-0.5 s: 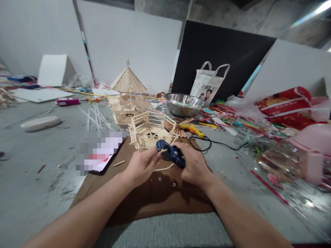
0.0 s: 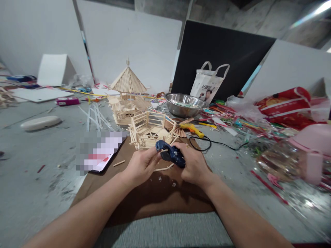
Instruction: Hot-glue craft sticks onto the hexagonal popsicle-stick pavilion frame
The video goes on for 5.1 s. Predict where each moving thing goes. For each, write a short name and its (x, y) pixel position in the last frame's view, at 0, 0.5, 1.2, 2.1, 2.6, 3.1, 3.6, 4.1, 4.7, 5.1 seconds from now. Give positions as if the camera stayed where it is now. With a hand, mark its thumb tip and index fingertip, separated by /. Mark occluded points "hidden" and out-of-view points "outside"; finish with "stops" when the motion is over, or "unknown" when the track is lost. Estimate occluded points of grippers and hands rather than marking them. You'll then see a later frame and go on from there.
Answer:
blue pipe cutter: (172, 153) (172, 153) (172, 153) (172, 153) (171, 153) (170, 152) (170, 151) (182, 140) (190, 138) (188, 145)
short wooden craft stick: (161, 151) (161, 151) (161, 151) (160, 151) (159, 151) (158, 151) (158, 150) (160, 151) (150, 143) (146, 142)
left hand: (160, 155)/(161, 159) (159, 156)/(161, 160) (159, 156)/(161, 159) (160, 156)/(159, 162) (161, 154)/(163, 158) (161, 152)/(163, 156) (161, 151)/(163, 156) (161, 152)/(161, 157) (154, 141)/(152, 145) (148, 137)/(149, 139)
right hand: (180, 165)/(171, 148) (179, 164)/(171, 147) (180, 164)/(172, 148) (179, 165)/(172, 150) (180, 165)/(172, 154) (179, 165)/(173, 155) (177, 164)/(173, 156) (182, 151)/(182, 137) (187, 146)/(195, 138) (184, 151)/(190, 142)

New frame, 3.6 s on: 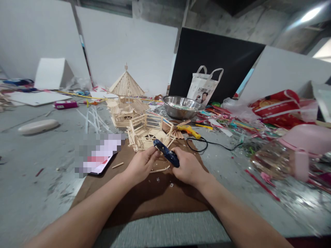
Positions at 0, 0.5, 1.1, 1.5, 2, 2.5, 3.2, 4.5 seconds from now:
blue pipe cutter: (167, 152) (178, 141) (187, 139) (184, 146) (189, 146) stops
short wooden craft stick: (156, 152) (158, 152) (148, 145) (144, 144) (145, 141) (145, 137) (144, 137) (148, 139)
left hand: (159, 153)/(160, 157) (159, 153)/(158, 158) (152, 143)/(150, 147) (146, 139)/(147, 141) (147, 139)/(146, 144) (143, 136)/(141, 145) (141, 139)/(140, 136) (141, 136)/(140, 137)
right hand: (175, 165)/(171, 157) (179, 152)/(179, 138) (184, 147)/(191, 139) (181, 152)/(187, 143) (171, 144)/(172, 136) (153, 137)/(154, 138) (152, 137)/(153, 138) (157, 138)/(158, 140)

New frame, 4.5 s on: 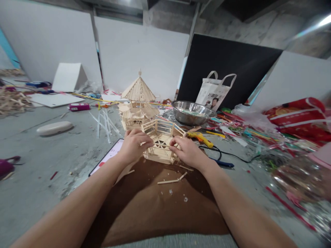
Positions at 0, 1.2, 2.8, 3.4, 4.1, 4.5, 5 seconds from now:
yellow hot glue gun: (201, 138) (201, 138) hidden (212, 134) (206, 153) (205, 156) (204, 156)
short wooden craft stick: (161, 147) (161, 147) (162, 148) (164, 155) (168, 158) (166, 154) (166, 154)
left hand: (153, 143)/(152, 144) (153, 144)/(152, 144) (166, 153)/(162, 162) (169, 160)/(167, 163) (169, 163)/(168, 168) (165, 159)/(163, 165) (165, 160)/(163, 165)

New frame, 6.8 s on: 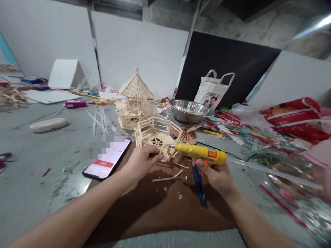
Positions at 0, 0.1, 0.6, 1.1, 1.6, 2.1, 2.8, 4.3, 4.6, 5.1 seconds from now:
yellow hot glue gun: (202, 154) (201, 154) (202, 153) (200, 154) (201, 154) (202, 154) (199, 159) stops
left hand: (162, 156)/(159, 161) (163, 156)/(159, 161) (163, 157)/(159, 160) (163, 157)/(160, 162) (163, 156)/(159, 165) (162, 149)/(159, 153) (151, 139)/(152, 142) stops
right hand: (196, 160)/(192, 160) (196, 161)/(191, 159) (196, 161)/(193, 161) (195, 162)/(191, 158) (195, 161)/(193, 161) (196, 161)/(194, 162) (195, 168)/(193, 167) stops

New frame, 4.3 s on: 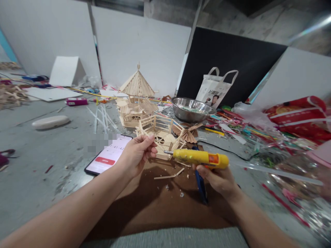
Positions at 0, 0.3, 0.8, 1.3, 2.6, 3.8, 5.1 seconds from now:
yellow hot glue gun: (202, 158) (202, 158) (202, 157) (202, 157) (202, 158) (202, 157) (192, 132)
right hand: (197, 167)/(195, 165) (197, 167)/(196, 167) (197, 166)/(196, 167) (197, 166)/(194, 165) (196, 167)/(194, 164) (197, 167)/(195, 164) (193, 130)/(203, 135)

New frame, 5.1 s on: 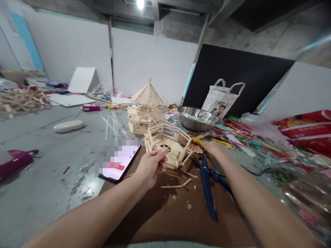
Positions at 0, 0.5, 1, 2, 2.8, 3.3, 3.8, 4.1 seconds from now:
yellow hot glue gun: (199, 142) (205, 148) stops
left hand: (168, 149)/(166, 154) (166, 148)/(165, 154) (168, 149)/(168, 154) (151, 149)/(158, 139) (156, 150)/(159, 140) (157, 151)/(161, 141) (161, 151)/(164, 147) (163, 149)/(163, 149)
right hand: (200, 141)/(210, 146) (168, 153)/(168, 150) (171, 151)/(171, 152) (171, 150)/(171, 152) (169, 150)/(169, 151) stops

